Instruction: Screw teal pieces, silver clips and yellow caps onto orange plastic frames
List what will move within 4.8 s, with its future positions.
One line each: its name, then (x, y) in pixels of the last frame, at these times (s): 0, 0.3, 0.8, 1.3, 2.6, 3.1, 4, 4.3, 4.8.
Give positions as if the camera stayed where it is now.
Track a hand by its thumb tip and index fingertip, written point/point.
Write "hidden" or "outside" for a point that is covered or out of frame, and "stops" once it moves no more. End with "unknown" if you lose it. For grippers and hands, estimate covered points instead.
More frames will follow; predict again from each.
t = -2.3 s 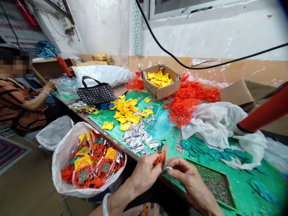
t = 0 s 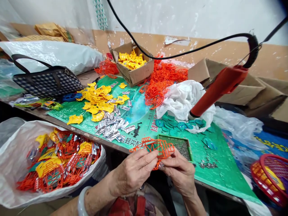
orange plastic frame with teal piece: (153, 149) (153, 150) (152, 146) (156, 144) (154, 144) (157, 147) (157, 150) (159, 152) (159, 154)
silver clip: (161, 165) (161, 164) (157, 159) (155, 155) (156, 155) (157, 160) (159, 162) (160, 165) (160, 167)
left hand: (149, 168)/(158, 164) (150, 169)/(159, 165) (154, 163)/(160, 161) (144, 155)/(148, 153) (146, 154)/(151, 158) (149, 159)/(156, 157) (150, 162)/(153, 165) (151, 167)/(158, 167) (152, 169)/(156, 170)
right hand: (161, 169)/(163, 164) (159, 169)/(161, 164) (163, 158)/(158, 152) (165, 156)/(160, 154) (163, 156)/(161, 154) (160, 160)/(162, 159) (159, 162)/(162, 161) (159, 164)/(162, 163) (159, 167)/(162, 165)

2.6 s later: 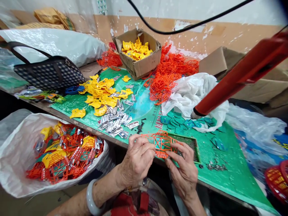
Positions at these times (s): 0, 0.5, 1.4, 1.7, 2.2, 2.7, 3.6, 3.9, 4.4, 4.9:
orange plastic frame with teal piece: (160, 143) (162, 147) (163, 149) (164, 152) (165, 154) (167, 156) (152, 164) (144, 162) (144, 164) (148, 167)
silver clip: (161, 154) (163, 160) (164, 163) (165, 166) (166, 168) (169, 172) (154, 165) (148, 154) (147, 153) (152, 154)
red electric screwdriver: (241, 73) (241, 73) (241, 73) (241, 73) (241, 73) (241, 73) (241, 73) (241, 73) (232, 85) (211, 112)
left hand: (151, 154)/(156, 158) (154, 159)/(162, 157) (155, 162)/(158, 165) (156, 168)/(163, 169) (157, 169)/(161, 171) (159, 174)/(165, 175) (157, 171)/(158, 178) (153, 159)/(156, 161) (153, 159)/(155, 156) (156, 157)/(156, 161)
right hand: (169, 156)/(166, 154) (165, 160)/(168, 159) (164, 162)/(167, 161) (164, 164)/(167, 164) (164, 167)/(168, 165) (165, 171)/(170, 171) (160, 170)/(158, 161) (237, 122)/(284, 109) (202, 98)/(210, 88) (179, 116)/(184, 116)

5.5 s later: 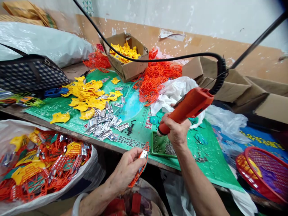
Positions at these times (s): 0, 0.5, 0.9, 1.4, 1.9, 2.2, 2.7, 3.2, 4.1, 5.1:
orange plastic frame with teal piece: (140, 166) (140, 164) (142, 162) (141, 163) (141, 164) (141, 165) (141, 167) (137, 156) (144, 153) (146, 155)
silver clip: (144, 155) (144, 152) (145, 152) (145, 152) (145, 152) (145, 153) (145, 154) (139, 146) (142, 148) (145, 150)
red electric screwdriver: (185, 110) (186, 111) (220, 112) (214, 123) (214, 125) (216, 127) (215, 129) (228, 116) (187, 113) (216, 113)
left hand: (148, 158)/(147, 160) (149, 155)/(149, 156) (150, 155)/(151, 152) (149, 157)/(150, 154) (150, 158)/(152, 154) (151, 158)/(152, 154) (152, 160)/(152, 155) (145, 149)/(145, 143) (147, 145)/(145, 146) (151, 144)/(146, 147)
right hand: (163, 117)/(166, 116) (162, 118)/(166, 117) (179, 122)/(185, 110) (167, 134)/(180, 110) (163, 137)/(175, 111) (164, 138)/(178, 111) (160, 139)/(170, 120) (173, 124)/(179, 120) (163, 120)/(167, 119) (170, 130)/(174, 126)

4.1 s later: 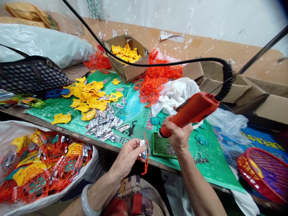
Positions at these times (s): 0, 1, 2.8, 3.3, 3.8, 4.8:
orange plastic frame with teal piece: (146, 154) (148, 156) (148, 161) (142, 158) (136, 155) (109, 146)
silver clip: (143, 149) (146, 151) (146, 152) (139, 158) (128, 156) (101, 151)
red electric screwdriver: (189, 114) (218, 116) hidden (223, 123) (224, 105) (227, 69)
left hand: (148, 146)/(146, 147) (152, 144)/(147, 147) (152, 144)/(150, 150) (145, 148)/(141, 152) (129, 155)/(130, 146) (103, 136)/(108, 132)
right hand: (165, 121)/(169, 120) (173, 131)/(176, 127) (149, 148)/(154, 145) (175, 129)/(188, 112) unknown

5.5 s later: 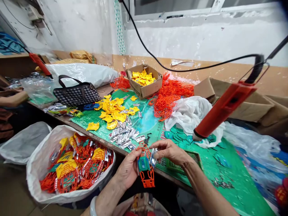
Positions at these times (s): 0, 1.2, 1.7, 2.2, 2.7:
orange plastic frame with teal piece: (145, 166) (139, 163) (142, 165) (140, 164) (125, 160)
silver clip: (153, 157) hidden (150, 161) (154, 156) (148, 151)
left hand: (142, 150)/(144, 148) (136, 146)/(138, 147) (139, 147)/(140, 148) (132, 146)/(137, 146) (121, 144)/(124, 143)

